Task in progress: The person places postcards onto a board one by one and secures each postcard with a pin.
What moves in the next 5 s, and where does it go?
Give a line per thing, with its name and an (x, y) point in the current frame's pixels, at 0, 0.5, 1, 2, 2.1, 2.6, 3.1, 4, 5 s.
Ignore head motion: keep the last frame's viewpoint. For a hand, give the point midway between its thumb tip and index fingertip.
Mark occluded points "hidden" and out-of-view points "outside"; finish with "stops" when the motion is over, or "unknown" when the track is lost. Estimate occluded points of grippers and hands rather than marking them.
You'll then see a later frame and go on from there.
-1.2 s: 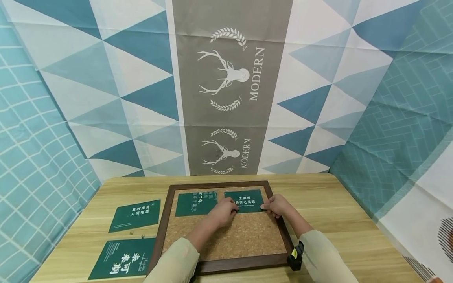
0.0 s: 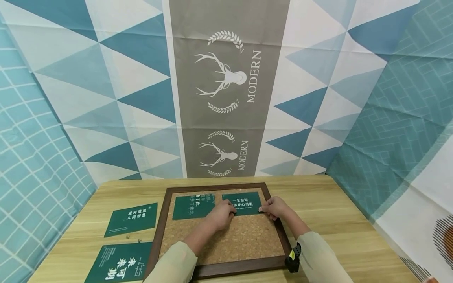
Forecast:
left hand: (231, 217) (231, 217) (231, 216) (229, 214) (227, 213) (212, 206) (187, 205) (133, 211) unknown
right hand: (259, 213) (259, 213) (260, 213) (260, 207) (261, 206) (268, 205) (269, 209) stops

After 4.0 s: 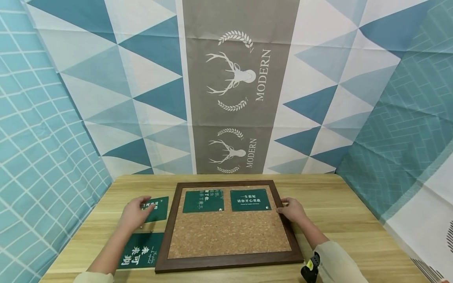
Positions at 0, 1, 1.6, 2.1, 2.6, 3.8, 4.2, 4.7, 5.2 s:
green postcard with two lines of white text: (149, 210) hidden (146, 210) (145, 211) (143, 211) (144, 207) (148, 208) (155, 205) (161, 204)

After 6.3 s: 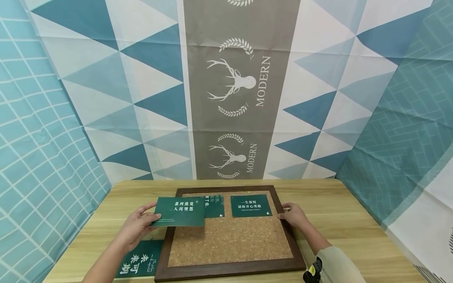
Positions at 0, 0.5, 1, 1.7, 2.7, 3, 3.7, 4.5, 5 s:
green postcard with two lines of white text: (179, 211) (188, 216) (196, 224) (201, 229) (204, 237) stops
left hand: (152, 209) (161, 214) (169, 221) (176, 227) (180, 235) (180, 238) stops

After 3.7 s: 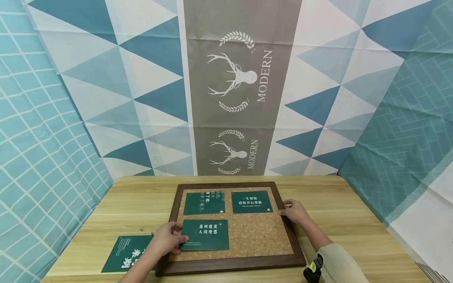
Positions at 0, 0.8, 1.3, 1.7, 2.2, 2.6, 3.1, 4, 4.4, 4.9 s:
left hand: (179, 236) (179, 237) (181, 237) (180, 236) (168, 232) (154, 229) (140, 229) (135, 231) stops

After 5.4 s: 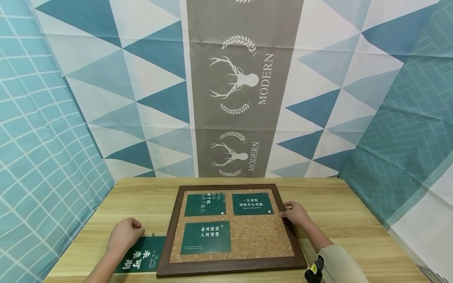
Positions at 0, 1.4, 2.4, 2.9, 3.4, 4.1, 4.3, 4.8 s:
small metal pin: (144, 230) (170, 225) (178, 221) (180, 223) (183, 223) stops
left hand: (134, 232) (162, 229) (172, 224) (174, 227) (177, 229) stops
right hand: (280, 211) (280, 212) (262, 205) (235, 215) (217, 229) (210, 242) (209, 244) (210, 247)

